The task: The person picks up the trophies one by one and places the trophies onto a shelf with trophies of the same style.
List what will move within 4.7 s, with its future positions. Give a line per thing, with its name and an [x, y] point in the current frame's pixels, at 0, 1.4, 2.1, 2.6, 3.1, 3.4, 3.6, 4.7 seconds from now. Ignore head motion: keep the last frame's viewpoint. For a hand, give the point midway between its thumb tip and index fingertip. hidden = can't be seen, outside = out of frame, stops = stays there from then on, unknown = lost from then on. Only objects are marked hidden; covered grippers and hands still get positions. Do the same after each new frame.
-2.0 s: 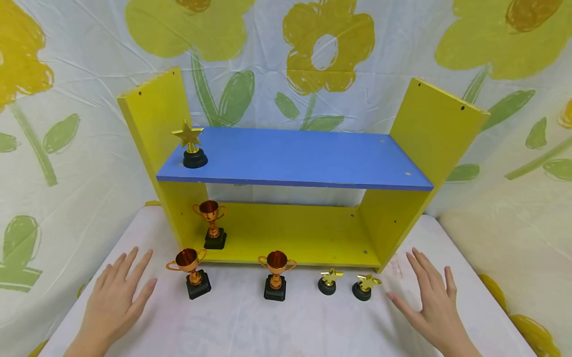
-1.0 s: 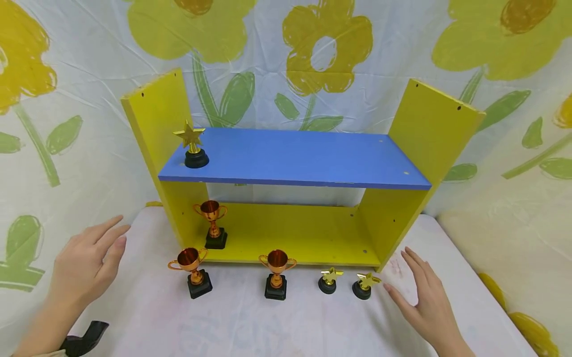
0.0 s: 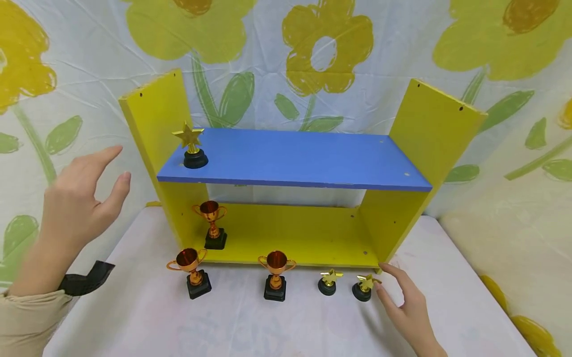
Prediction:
gold star trophy with round black base: [365, 288] [365, 288] [365, 288] [364, 290] [365, 289] [364, 287] [364, 286] [358, 278]
left hand: [129, 161] [150, 85] [157, 81] [156, 81] [156, 82] [150, 99] [146, 102] [152, 90]
right hand: [387, 276] [378, 279] [380, 280] [380, 279] [381, 278] [380, 276] [380, 275] [373, 265]

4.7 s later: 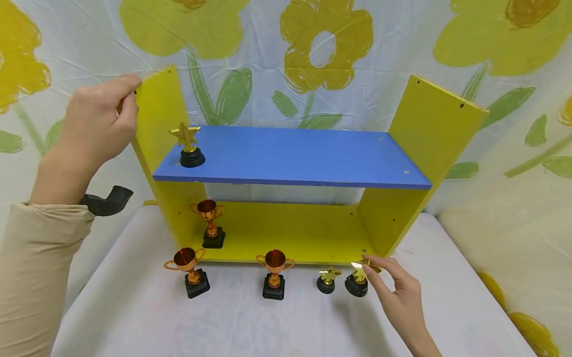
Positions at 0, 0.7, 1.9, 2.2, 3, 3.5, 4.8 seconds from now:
gold star trophy with round black base: [359, 278] [357, 272] [348, 255] [345, 250] [337, 240] [334, 233] [325, 219]
right hand: [374, 264] [374, 257] [365, 238] [362, 234] [352, 223] [348, 216] [337, 201]

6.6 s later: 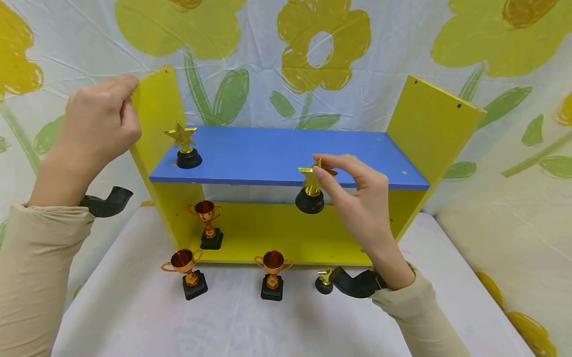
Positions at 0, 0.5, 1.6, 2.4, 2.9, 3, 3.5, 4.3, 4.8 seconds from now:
gold star trophy with round black base: [312, 187] [308, 179] [298, 157] [296, 150] stops
right hand: [325, 167] [320, 156] [308, 134] [306, 127] [304, 127] [303, 128] [301, 129] [302, 126] [319, 121]

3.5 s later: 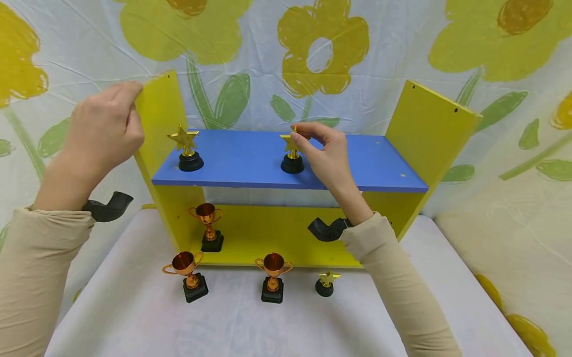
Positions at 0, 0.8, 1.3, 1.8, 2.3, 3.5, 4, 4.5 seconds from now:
right hand: [301, 132] [302, 130] [319, 125] [336, 143] [343, 172] [360, 234] [354, 241] [346, 257]

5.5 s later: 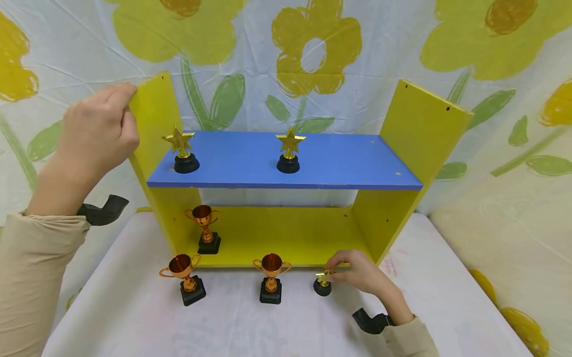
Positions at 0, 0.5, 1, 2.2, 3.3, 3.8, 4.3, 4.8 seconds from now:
gold star trophy with round black base: [324, 283] [323, 282] [323, 282] [325, 280] [327, 273] [328, 269] [330, 264] [331, 262]
right hand: [336, 275] [334, 274] [335, 274] [336, 269] [339, 262] [341, 257] [344, 253] [346, 249]

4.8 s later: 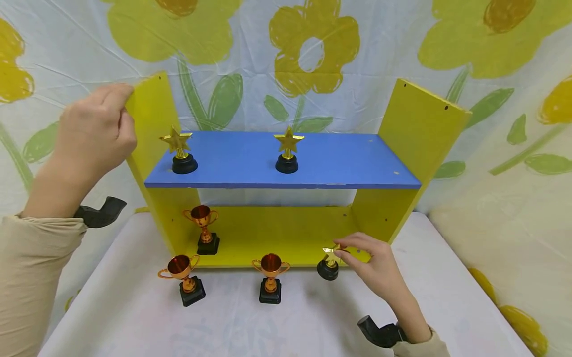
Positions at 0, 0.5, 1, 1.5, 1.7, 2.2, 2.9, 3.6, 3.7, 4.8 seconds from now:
gold star trophy with round black base: [330, 263] [335, 260] [336, 257] [339, 251] [339, 250] [341, 245] [346, 238] [355, 226] [356, 226] [369, 199]
right hand: [344, 250] [350, 248] [351, 242] [355, 238] [357, 237] [358, 231] [364, 225] [373, 212] [374, 211] [389, 181]

